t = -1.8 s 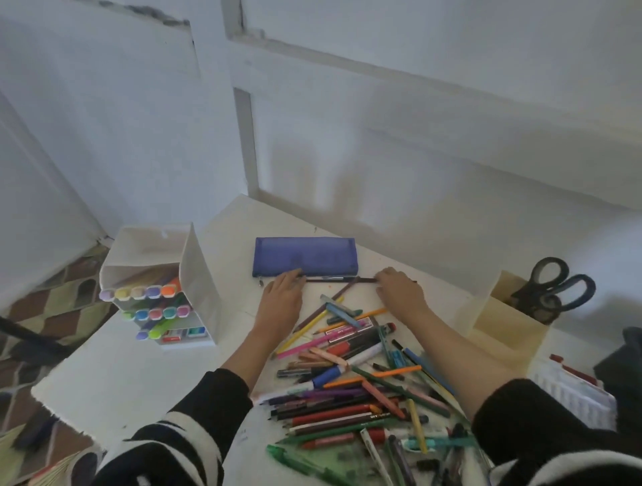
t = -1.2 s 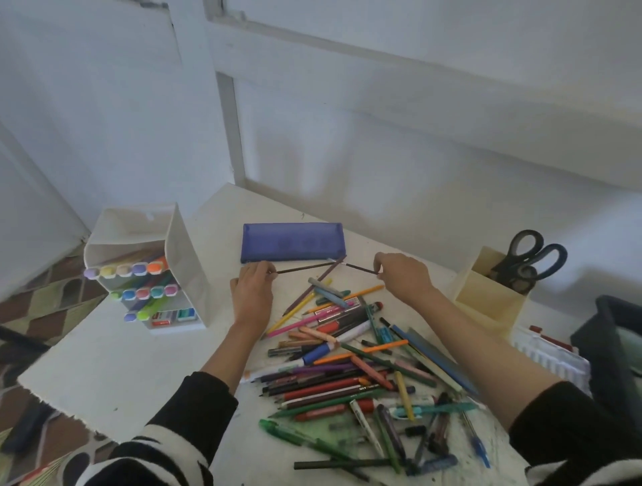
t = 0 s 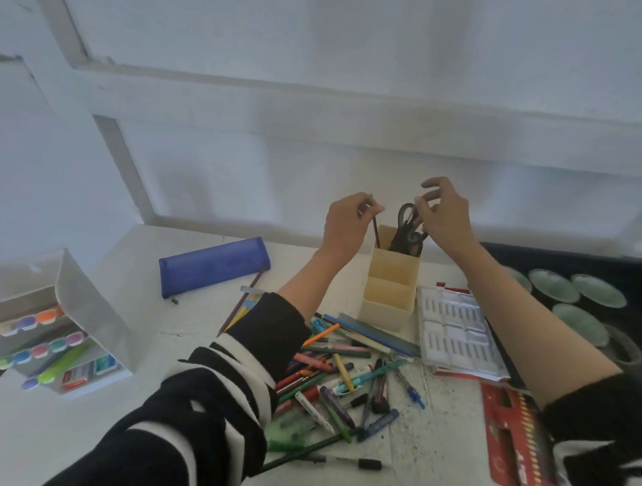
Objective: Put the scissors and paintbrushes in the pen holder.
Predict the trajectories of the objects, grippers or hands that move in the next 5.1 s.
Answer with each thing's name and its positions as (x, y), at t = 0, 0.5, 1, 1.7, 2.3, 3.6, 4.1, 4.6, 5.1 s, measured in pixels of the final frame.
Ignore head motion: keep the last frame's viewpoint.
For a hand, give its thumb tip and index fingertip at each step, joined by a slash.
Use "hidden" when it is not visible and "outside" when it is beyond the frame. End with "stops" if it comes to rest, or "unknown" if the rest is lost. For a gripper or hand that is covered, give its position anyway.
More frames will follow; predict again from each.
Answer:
black marker with red cap: (292, 315) (292, 315) (292, 315) (292, 315) (292, 315) (292, 315) (277, 313) (262, 310) (276, 269)
white marker with blue cap: (278, 342) (278, 342) (278, 342) (278, 342) (278, 342) (278, 342) (278, 342) (274, 339) (303, 287)
left hand: (379, 206)/(375, 211) (334, 246)/(333, 247) (223, 373)/(230, 359) (215, 394)/(216, 373) (214, 392)/(213, 372) (260, 348)/(255, 341) (270, 329)/(260, 333) (260, 310)/(257, 309) (260, 257)/(260, 252)
right hand: (419, 195)/(422, 185) (427, 238)/(422, 230) (402, 383)/(394, 364) (397, 387)/(392, 361) (396, 386)/(389, 361) (312, 341)/(303, 329) (285, 325)/(277, 319) (316, 334)/(297, 323) (341, 282)/(326, 274)

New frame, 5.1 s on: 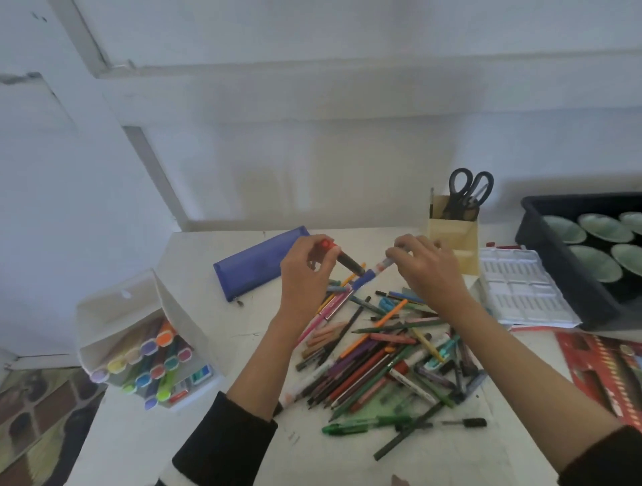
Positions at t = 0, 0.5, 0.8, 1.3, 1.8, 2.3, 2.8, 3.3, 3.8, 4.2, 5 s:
black marker with red cap: (342, 257) (432, 217) (433, 240) stops
white marker with blue cap: (377, 270) (477, 211) (454, 226) (485, 235) (485, 235) (485, 235) (485, 235) (485, 235) (485, 235) (478, 232) (468, 229)
white marker with red cap: (416, 358) (416, 358) (416, 358) (416, 358) (416, 358) (435, 335) (428, 291) (425, 298) (454, 272) (483, 213) (444, 239)
white marker with black cap: (288, 401) (288, 401) (288, 401) (288, 401) (288, 401) (288, 401) (284, 398) (280, 396) (327, 326) (443, 218) (436, 228)
left hand: (333, 247)/(331, 242) (424, 215)/(420, 203) (423, 235)/(415, 215) (332, 326)/(336, 317) (345, 359)/(359, 347) (359, 360)/(369, 349) (296, 391)/(320, 361) (274, 401)/(278, 391) (319, 316)/(318, 307) (431, 215)/(433, 205) (423, 240)/(433, 203)
right hand: (409, 258)/(394, 253) (462, 222)/(462, 219) (445, 227)/(444, 215) (441, 329)/(436, 328) (430, 341)/(424, 334) (440, 311)/(440, 311) (456, 285)/(455, 284) (431, 324)/(423, 298) (449, 280)/(443, 273) (476, 216)/(479, 203) (470, 233)/(474, 213)

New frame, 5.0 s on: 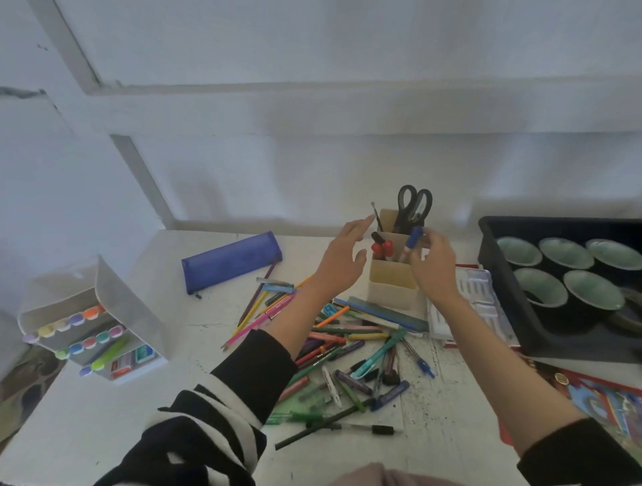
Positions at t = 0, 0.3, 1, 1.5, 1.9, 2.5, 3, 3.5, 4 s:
white marker with blue cap: (411, 243) (389, 244) stops
small pink flat case: (285, 304) (285, 304) (285, 304) (285, 304) (285, 304) (285, 304) (291, 299) (293, 301) (301, 289)
left hand: (360, 249)/(371, 215) (343, 263)/(358, 240) (236, 373)/(241, 352) (238, 389)/(238, 369) (233, 383)/(231, 366) (281, 314)/(284, 303) (275, 310)/(274, 314) (283, 314)/(276, 305) (300, 294)/(296, 289)
right hand: (411, 247)/(420, 228) (394, 260)/(387, 234) (433, 346)/(419, 330) (416, 360)/(403, 342) (416, 357)/(405, 336) (425, 357)/(414, 335) (429, 353)/(418, 335) (442, 355)/(439, 321) (454, 343)/(456, 318)

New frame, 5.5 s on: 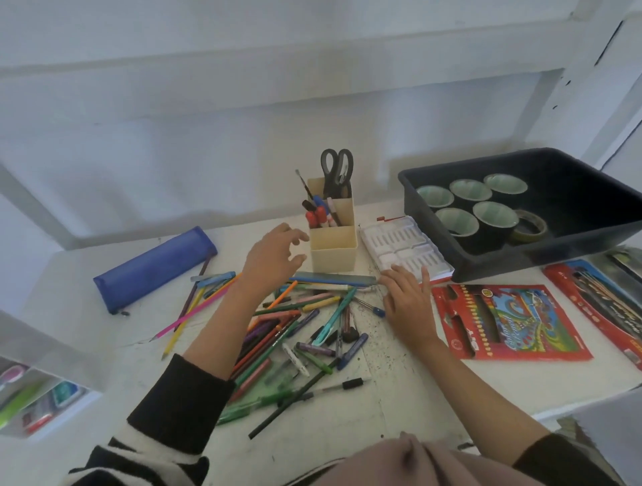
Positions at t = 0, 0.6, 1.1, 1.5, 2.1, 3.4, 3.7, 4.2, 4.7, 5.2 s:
clear pen with black cap: (332, 389) (332, 389) (332, 389) (286, 353) (272, 294) (308, 245) stops
dark green pencil: (289, 403) (289, 403) (306, 407) (278, 346) (353, 257) (291, 307) stops
green mechanical pen: (256, 406) (256, 406) (254, 404) (253, 408) (253, 408) (253, 408) (260, 388) (267, 399) (249, 436) (249, 436)
dark ballpoint pen: hidden hidden hidden hidden hidden hidden hidden hidden (289, 366) (276, 363)
left hand: (303, 254)/(308, 239) (238, 413)/(235, 401) (240, 416)/(242, 398) (258, 375)/(257, 363) (276, 297)/(277, 293) (286, 375)/(279, 358) (283, 378)/(278, 364) (275, 374)/(275, 366) (270, 363)/(268, 353) (266, 368)/(271, 357)
right hand: (392, 291)/(380, 281) (304, 371)/(314, 360) (322, 421)/(321, 396) (283, 366)/(284, 352) (341, 273)/(339, 266) (299, 365)/(299, 360) (306, 370)/(295, 358) (315, 385)/(306, 369) (302, 365)/(299, 355) (283, 357)/(278, 344)

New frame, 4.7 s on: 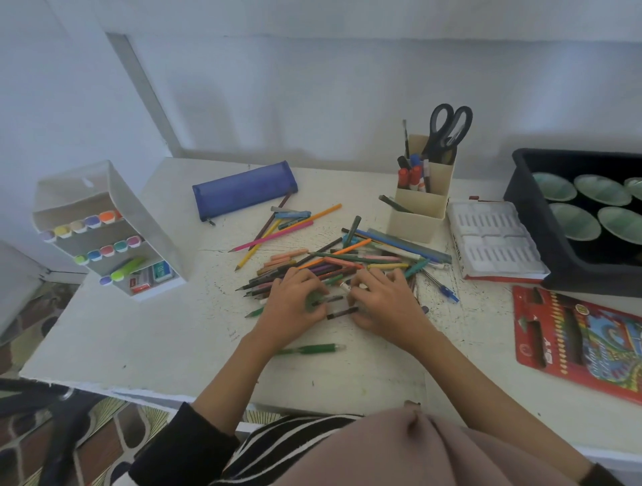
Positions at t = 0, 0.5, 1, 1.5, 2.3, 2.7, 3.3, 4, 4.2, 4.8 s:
dark green pencil: (361, 259) (361, 259) hidden hidden (328, 214) (307, 309) (317, 347) stops
gray pen with black cap: hidden (337, 291) (349, 269) (394, 169) (397, 201) stops
dark ballpoint pen: (343, 313) (336, 304) (372, 255) (442, 170) hidden hidden hidden hidden hidden hidden
clear pen with black ends: hidden hidden hidden hidden hidden hidden hidden (459, 250) (457, 237) (454, 188)
gray ballpoint pen: hidden hidden hidden hidden hidden hidden hidden hidden (356, 227) (376, 185)
left hand: (327, 304)/(328, 294) (323, 307)/(329, 299) (337, 259)/(345, 252) (381, 156)/(387, 146) (278, 199)/(281, 204) (268, 311)/(266, 308) (339, 297)/(342, 294) (352, 240)/(359, 240) (356, 252)/(356, 248) (377, 185)/(380, 180)
right hand: (355, 316)/(356, 305) (344, 301)/(344, 288) (372, 244)/(376, 224) (438, 159)/(449, 142) (434, 211)/(428, 198) (401, 255)/(393, 250) (404, 306)/(394, 299) (475, 238)/(475, 227) (474, 224)/(473, 213) (459, 175)/(453, 166)

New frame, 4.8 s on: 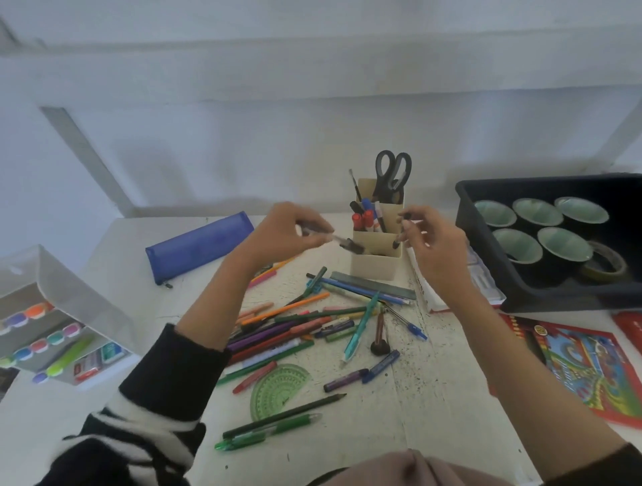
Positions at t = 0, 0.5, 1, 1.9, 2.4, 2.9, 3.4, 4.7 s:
clear pen with black ends: (403, 233) (375, 244) stops
gray ballpoint pen: (329, 238) (363, 248) stops
black ballpoint pen: hidden hidden hidden (271, 331) (271, 314) (367, 233) (404, 213) (356, 237)
left hand: (330, 237)/(333, 231) (344, 245)/(347, 210) (208, 356)/(218, 341) (237, 352)/(234, 344) (204, 316)/(208, 308) (271, 319)/(281, 316) (262, 332)/(274, 329) (271, 411)/(211, 377)
right hand: (405, 220)/(399, 213) (382, 249)/(374, 231) (270, 345)/(257, 325) (309, 324)/(300, 308) (295, 314)/(284, 294) (362, 222)/(359, 215) (409, 201)/(403, 202) (284, 341)/(283, 329)

